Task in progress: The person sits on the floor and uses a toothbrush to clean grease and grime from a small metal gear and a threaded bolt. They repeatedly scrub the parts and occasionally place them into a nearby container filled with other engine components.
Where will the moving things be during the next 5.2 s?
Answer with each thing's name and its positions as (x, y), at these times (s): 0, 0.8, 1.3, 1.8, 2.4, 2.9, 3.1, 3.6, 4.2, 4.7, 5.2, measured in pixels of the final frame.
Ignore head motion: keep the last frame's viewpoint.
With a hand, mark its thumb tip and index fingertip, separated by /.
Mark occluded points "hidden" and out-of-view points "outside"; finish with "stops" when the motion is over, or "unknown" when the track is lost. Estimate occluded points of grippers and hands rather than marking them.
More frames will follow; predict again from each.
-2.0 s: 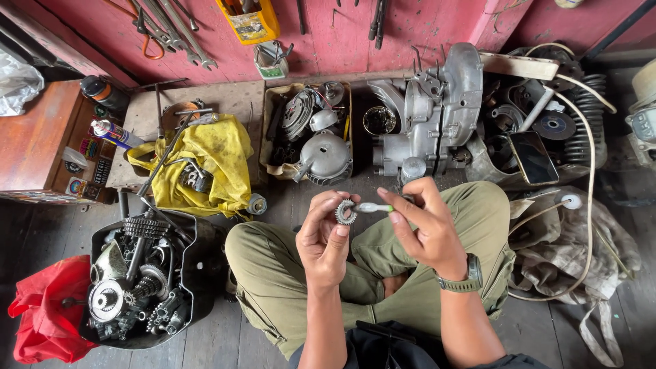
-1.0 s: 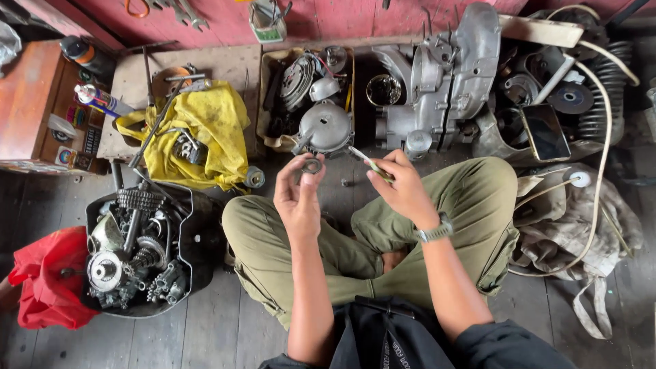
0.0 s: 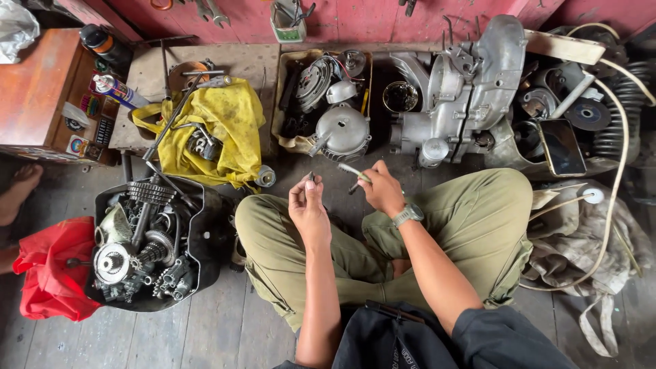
green and white toothbrush: (364, 177) (420, 172) (439, 175) (434, 183) (438, 189) (470, 192) (463, 194) (466, 192) (463, 197) (462, 191) (461, 190)
small metal gear: (312, 177) (380, 173) (399, 177) (415, 189) (403, 192) (409, 199) stops
threaded metal bolt: (354, 188) (398, 172) (418, 174) (409, 184) (411, 190) (421, 192) (421, 197) (418, 197) stops
left hand: (309, 184)/(309, 184) (375, 179)/(373, 177) (407, 186)/(392, 179) (424, 200)/(403, 177) (416, 202)/(419, 182) (402, 201)/(412, 194) (407, 207)/(414, 192) (403, 208)/(402, 199) stops
right hand: (358, 181)/(362, 179) (399, 178)/(403, 166) (414, 180)/(413, 170) (407, 191)/(423, 197) (414, 201)/(423, 206) (441, 191)/(434, 174) (433, 192)/(431, 179) (432, 192)/(432, 175) (435, 198)/(426, 183) stops

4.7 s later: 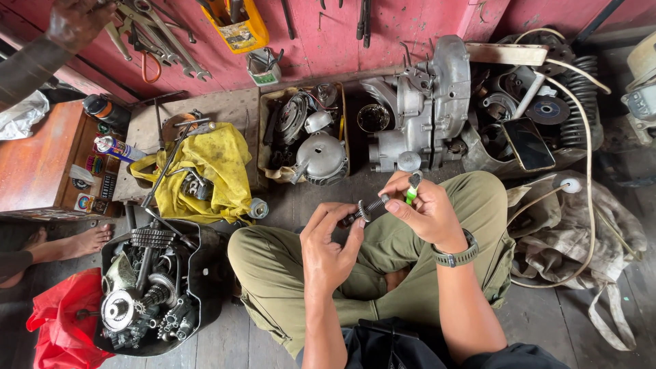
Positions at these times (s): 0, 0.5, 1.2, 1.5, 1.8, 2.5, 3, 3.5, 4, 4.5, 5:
green and white toothbrush: (411, 194) (409, 193) (406, 192) (410, 189) (405, 194) (412, 194) (413, 192) (406, 195) (400, 194) stops
left hand: (359, 217)/(359, 208) (358, 217)/(357, 208) (357, 216)/(354, 206) (356, 215)/(353, 205) (356, 214)/(353, 202) (351, 214)/(355, 197) (337, 210)/(366, 212) (353, 205)/(376, 216) (349, 204)/(366, 208) stops
right hand: (386, 201)/(382, 193) (387, 199)/(379, 190) (384, 197)/(379, 189) (397, 196)/(381, 187) (385, 203)/(373, 184) (386, 200)/(380, 187) (385, 199)/(381, 189) (375, 203)/(377, 189) (373, 201)/(368, 178) (373, 203)/(373, 187) (372, 204)/(372, 189)

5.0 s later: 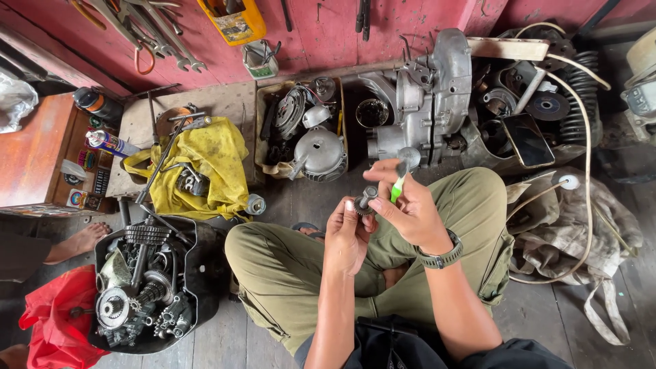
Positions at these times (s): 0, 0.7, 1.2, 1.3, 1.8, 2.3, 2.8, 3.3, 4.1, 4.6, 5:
small metal gear: (363, 204) (361, 205) (361, 204) (359, 205) (355, 204) (354, 203) (350, 201) (344, 202) (352, 205) stops
threaded metal bolt: (367, 196) (367, 196) (366, 196) (364, 195) (362, 194) (359, 194) (356, 192) (350, 193) (357, 198) stops
left hand: (348, 202)/(363, 207) (347, 202)/(362, 209) (347, 201)/(360, 211) (345, 201)/(359, 209) (342, 201)/(354, 210) (339, 201)/(351, 211) (335, 201)/(347, 209) (329, 202)/(341, 209) (335, 206)/(349, 207) stops
right hand: (372, 201)/(372, 185) (371, 204)/(369, 179) (370, 204)/(367, 179) (371, 202)/(376, 185) (382, 200)/(378, 166) (390, 196)/(381, 166) (387, 203)/(374, 164) (388, 205)/(376, 160) (370, 216)/(367, 164) (368, 216)/(367, 170) (386, 214)/(379, 164)

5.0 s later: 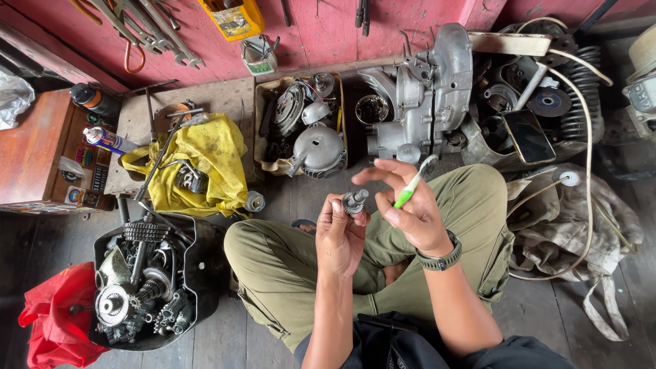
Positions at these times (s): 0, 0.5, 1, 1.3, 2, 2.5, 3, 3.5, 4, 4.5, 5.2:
green and white toothbrush: (406, 194) (405, 193) (407, 186) (405, 187) (394, 195) (388, 194) (392, 197) (385, 202) (386, 206) (387, 205) (384, 210)
small metal gear: (353, 203) (345, 200) (340, 199) (339, 200) (342, 201) (340, 200) (340, 200) (347, 204) (349, 210) (354, 210) (349, 213)
threaded metal bolt: (359, 197) (352, 193) (349, 191) (347, 192) (350, 192) (349, 192) (348, 193) (355, 199) (359, 210) (364, 214) (360, 217)
left hand: (335, 203)/(350, 201) (329, 202)/(342, 201) (325, 202)/(335, 198) (324, 203)/(335, 199) (328, 203)/(336, 200) (326, 203)/(335, 199) (324, 203)/(334, 203) (330, 203)/(343, 203) (335, 204)/(350, 199) (337, 206)/(352, 202) (337, 208)/(353, 205)
right hand: (385, 211)/(378, 161) (381, 207)/(371, 161) (389, 198)/(379, 158) (386, 198)/(375, 162) (377, 207)/(364, 202) (370, 211)/(353, 180) (369, 205)/(361, 213) (351, 216)/(346, 188) (362, 215)/(352, 200) (355, 221)/(350, 196) (351, 222)/(350, 206)

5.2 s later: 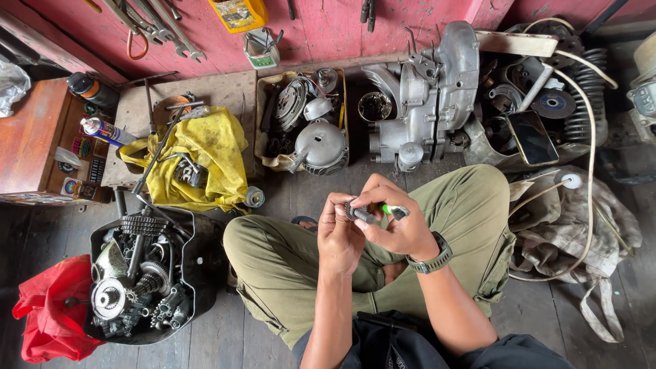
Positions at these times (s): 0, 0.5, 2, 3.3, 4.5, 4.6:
green and white toothbrush: (387, 209) (388, 210) (391, 210) (432, 194) (426, 224) (428, 224)
small metal gear: (352, 211) (352, 212) (351, 206) (381, 200) (381, 224) (382, 223)
threaded metal bolt: (363, 215) (362, 216) (366, 208) (394, 194) (398, 219) (399, 218)
left hand: (340, 205)/(356, 203) (340, 207)/(356, 205) (338, 205)/(347, 201) (393, 213)/(371, 186) (388, 230)/(374, 212) (389, 228)/(374, 210)
right hand: (354, 221)/(353, 204) (352, 223)/(352, 200) (356, 213)/(361, 202) (403, 192)/(393, 182) (393, 224)/(386, 215) (392, 223)/(388, 213)

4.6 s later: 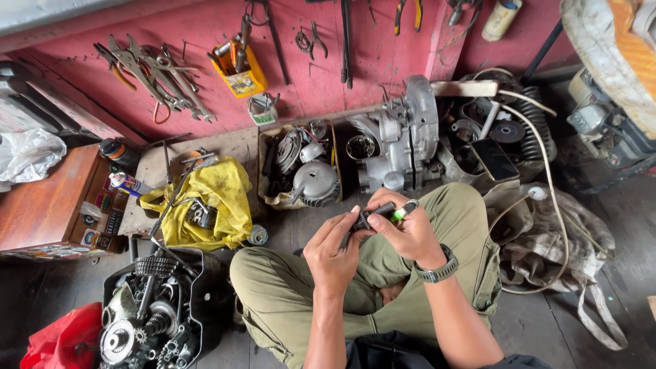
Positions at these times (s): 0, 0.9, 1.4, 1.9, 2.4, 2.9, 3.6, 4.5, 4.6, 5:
green and white toothbrush: (400, 214) (406, 186) (386, 184) (379, 188) (379, 181) (381, 182) (378, 182) stops
small metal gear: (365, 219) (366, 187) (339, 180) (352, 196) (359, 195) (364, 200) (362, 204) stops
threaded metal bolt: (377, 213) (377, 179) (340, 166) (352, 180) (358, 179) (363, 183) (357, 190) stops
left hand: (371, 224)/(357, 208) (371, 194)/(362, 171) (340, 187)/(333, 168) (360, 208)/(341, 182) (369, 206)/(348, 175) (373, 210)/(353, 176) (374, 216)/(343, 173) stops
right hand: (371, 216)/(368, 210) (387, 191)/(382, 177) (376, 190)/(373, 178) (379, 193)/(382, 184) (379, 180)/(376, 174) (379, 182)/(380, 172) (376, 182)/(376, 175) (377, 180)/(376, 174) (381, 179)/(379, 173) (376, 183)/(374, 176)

